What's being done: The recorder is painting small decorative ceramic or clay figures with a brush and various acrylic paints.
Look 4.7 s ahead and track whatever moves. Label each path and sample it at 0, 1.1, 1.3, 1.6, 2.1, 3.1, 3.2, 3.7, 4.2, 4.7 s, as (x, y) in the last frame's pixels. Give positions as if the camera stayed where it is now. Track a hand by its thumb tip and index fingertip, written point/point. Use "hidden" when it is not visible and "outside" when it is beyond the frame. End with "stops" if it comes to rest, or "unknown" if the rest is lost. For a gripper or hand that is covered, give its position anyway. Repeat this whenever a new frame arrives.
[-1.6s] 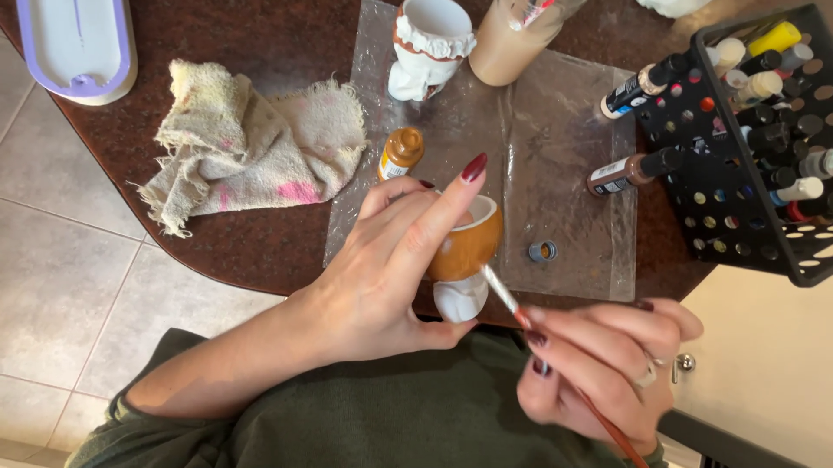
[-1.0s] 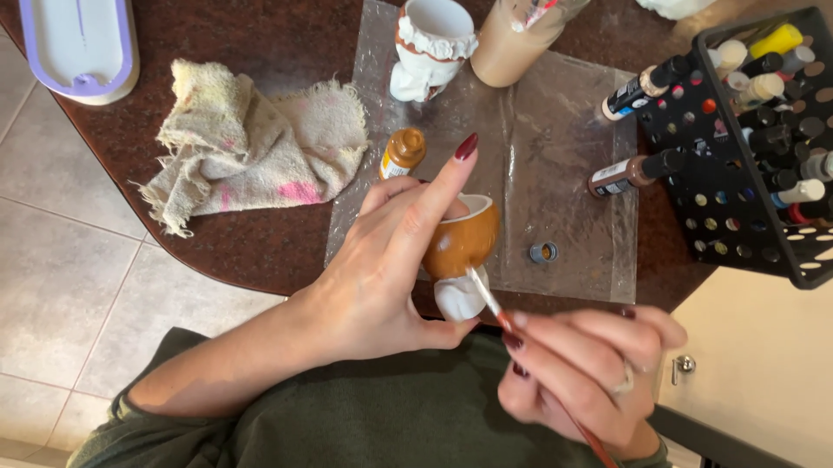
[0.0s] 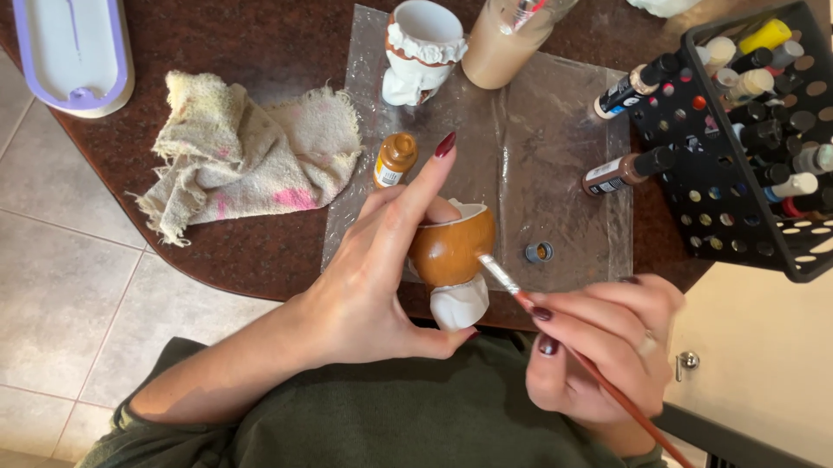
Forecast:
paintbrush with reddish-brown handle: (592, 371) (643, 277) (650, 268) (641, 291) (635, 312) (623, 373) (632, 364) (630, 369) (623, 355) (585, 374)
left hand: (465, 328)/(440, 152) (469, 331)/(428, 133) (467, 336)/(431, 136) (468, 338)/(436, 139) (468, 340)/(436, 140) (469, 333)/(432, 140) (470, 331)/(433, 139) (467, 327)/(434, 142) (466, 328)/(436, 146) (464, 327)/(440, 152)
right hand: (541, 342)/(547, 331) (630, 280)/(621, 271) (584, 272)/(576, 274) (586, 278)/(583, 270) (576, 289)/(574, 281) (546, 322)/(548, 301) (538, 327)/(539, 305) (548, 310)/(551, 298) (579, 309)/(589, 288) (529, 323)/(529, 308)

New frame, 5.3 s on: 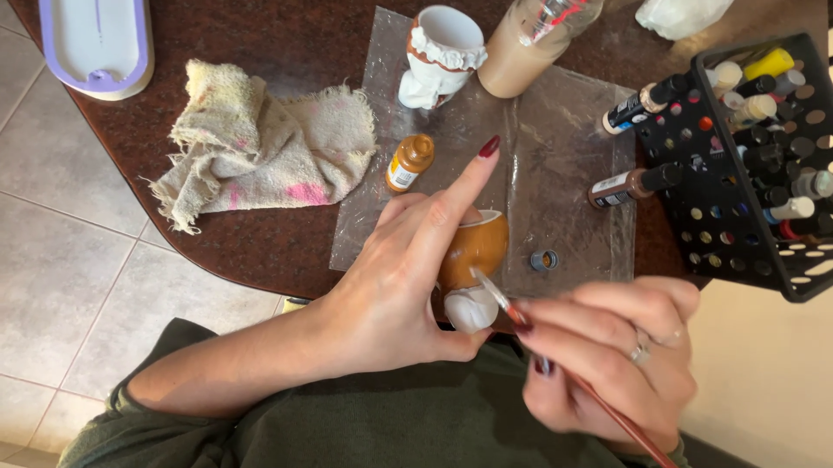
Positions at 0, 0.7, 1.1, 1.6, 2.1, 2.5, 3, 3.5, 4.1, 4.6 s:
ochre and white head-shaped ceramic pot: (472, 266) (476, 269) (479, 274) (490, 282) (499, 289) (502, 290) (501, 294) (501, 289) (492, 284) (527, 303)
paintbrush with reddish-brown handle: (583, 385) (613, 381) (626, 367) (648, 380) (671, 389) (693, 384) (691, 349) (708, 333) (717, 305) (765, 431)
left hand: (490, 332)/(483, 153) (485, 330)/(484, 156) (483, 338)/(489, 168) (483, 349)/(490, 168) (489, 363)/(477, 180) (488, 367)/(472, 175) (487, 375)/(466, 162) (484, 373)/(468, 163) (479, 357)/(461, 153) (489, 387)/(464, 127)
right hand: (530, 349)/(533, 326) (563, 332)/(563, 314) (584, 324)/(585, 312) (606, 334)/(605, 317) (631, 347)/(628, 326) (647, 355)/(645, 331) (659, 332)/(634, 314) (650, 331)/(631, 316) (685, 294)/(677, 272) (713, 370)/(704, 335)

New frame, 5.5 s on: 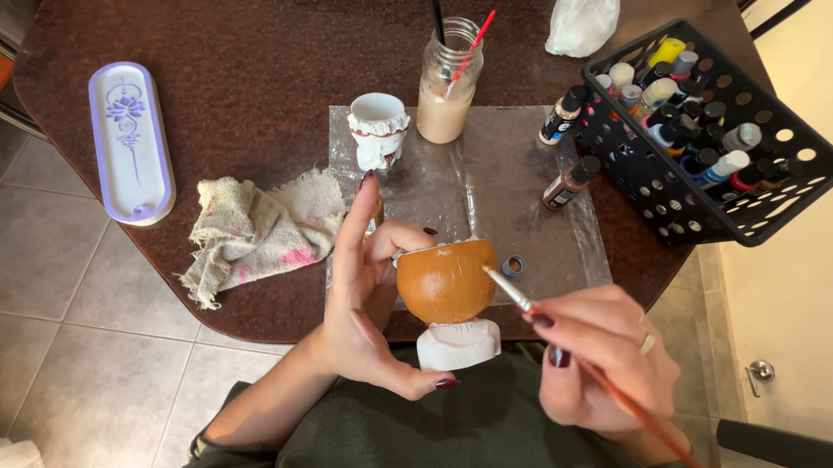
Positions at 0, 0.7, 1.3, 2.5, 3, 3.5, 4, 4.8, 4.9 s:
ochre and white head-shaped ceramic pot: (450, 300) (446, 289) (449, 287) (447, 286) (446, 288) (444, 289) (442, 292) (438, 329) (445, 338)
paintbrush with reddish-brown handle: (596, 373) (574, 389) (640, 274) (612, 365) (624, 367) (594, 360) (563, 400) (633, 335) (629, 328)
left hand: (443, 376)/(364, 194) (442, 370)/(348, 190) (443, 364)/(358, 187) (453, 366)/(363, 195) (458, 363)/(368, 207) (460, 366)/(373, 220) (458, 366)/(373, 226) (378, 431)/(415, 428) (374, 453)/(431, 401)
right hand: (557, 344)/(557, 325) (547, 343)/(551, 333) (584, 283)/(558, 284) (554, 335)/(555, 316) (558, 333)/(555, 315) (552, 340)/(546, 318) (530, 364)/(527, 346) (625, 352)/(599, 328) (619, 351)/(589, 332)

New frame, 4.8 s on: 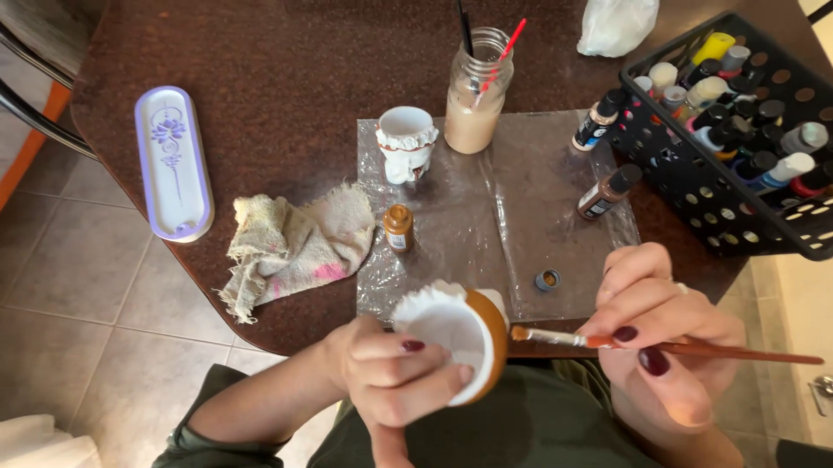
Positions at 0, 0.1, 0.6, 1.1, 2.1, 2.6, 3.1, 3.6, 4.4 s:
paintbrush with reddish-brown handle: (664, 347) (659, 340) (654, 389) (631, 390) (634, 414) (623, 428) (681, 396) (662, 396) (653, 428)
left hand: (397, 443)/(432, 443) (393, 466)/(449, 415) (404, 446)/(433, 414) (401, 452)/(430, 419) (414, 448)/(449, 436) (418, 447)/(452, 439) (476, 394)/(375, 412) (478, 427)/(366, 423) (480, 428)/(383, 431)
right hand: (655, 365)/(626, 340) (648, 364)/(615, 344) (649, 392)/(639, 359) (614, 375)/(604, 357) (625, 398)/(618, 383) (616, 421)/(628, 411) (647, 398)/(667, 405) (642, 395)/(632, 375) (618, 405)/(633, 399)

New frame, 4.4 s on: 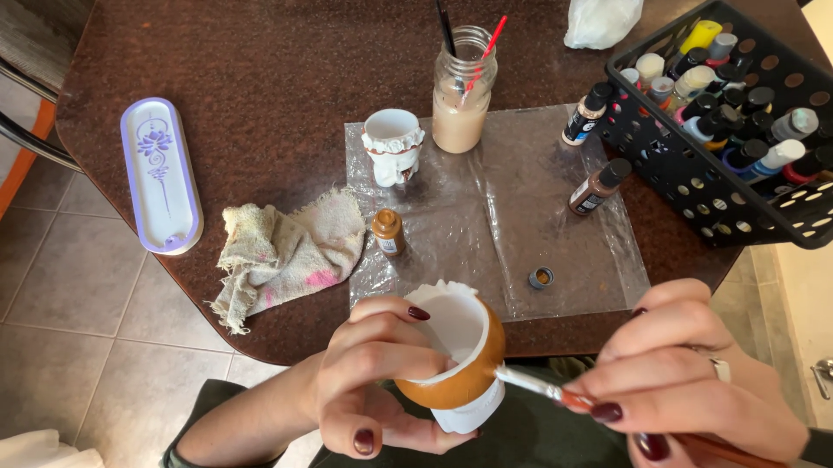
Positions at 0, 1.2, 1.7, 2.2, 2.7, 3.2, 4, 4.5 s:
ochre and white head-shaped ceramic pot: (456, 355) (472, 342) (467, 274) (473, 289) (475, 314) (489, 302) (486, 255) (470, 249)
paintbrush with reddish-brown handle: (651, 429) (549, 264) (562, 233) (539, 252) (496, 285) (566, 252) (594, 257) (612, 260)
left hand: (476, 430)/(372, 439) (475, 430)/(376, 297) (457, 328)/(439, 234) (433, 271)/(460, 262) (454, 302)/(472, 297) (443, 282)/(463, 298) (436, 277)/(459, 275) (441, 278)/(461, 271)
right hand: (614, 406)/(629, 400) (514, 406)/(523, 250) (478, 320)/(519, 245) (510, 328)/(493, 273) (524, 312)/(475, 286) (523, 292)/(543, 267) (761, 268)/(731, 190) (561, 274)/(567, 271)

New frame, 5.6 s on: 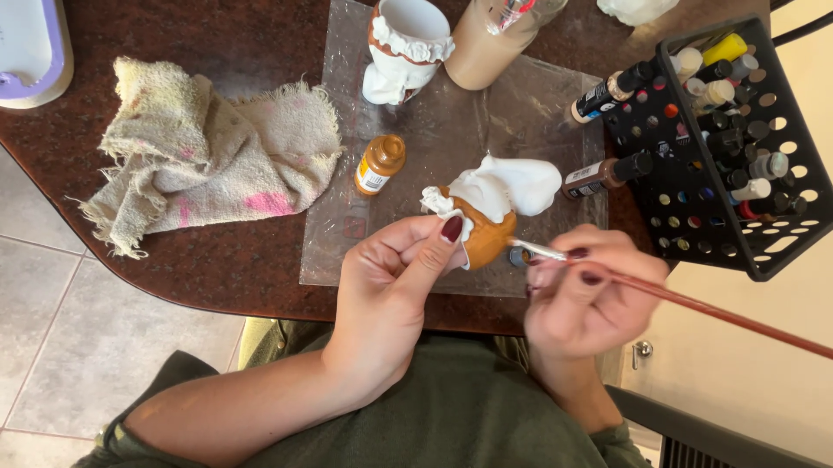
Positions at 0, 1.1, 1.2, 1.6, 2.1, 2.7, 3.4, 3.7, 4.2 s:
ochre and white head-shaped ceramic pot: (489, 205) (491, 204) (490, 204) (487, 197) (488, 196) (488, 197) (482, 194) (480, 188) (480, 188)
paintbrush with reddish-brown handle: (664, 294) (675, 310) (674, 321) (655, 325) (665, 320) (661, 321) (582, 360) (554, 356) (550, 360)
left hand: (450, 235)/(467, 229) (444, 233)/(462, 229) (446, 234)/(465, 231) (459, 245)/(474, 230) (463, 245)/(474, 228) (465, 248)/(475, 233) (454, 241)/(467, 229) (457, 248)/(465, 227) (459, 249)/(464, 228)
right hand: (570, 279)/(580, 260) (574, 281)/(585, 273) (585, 286)/(596, 271) (552, 294)/(570, 268) (555, 292)/(573, 268) (553, 291)/(572, 270) (538, 310)/(559, 290) (509, 303)/(538, 291) (510, 313)/(539, 299)

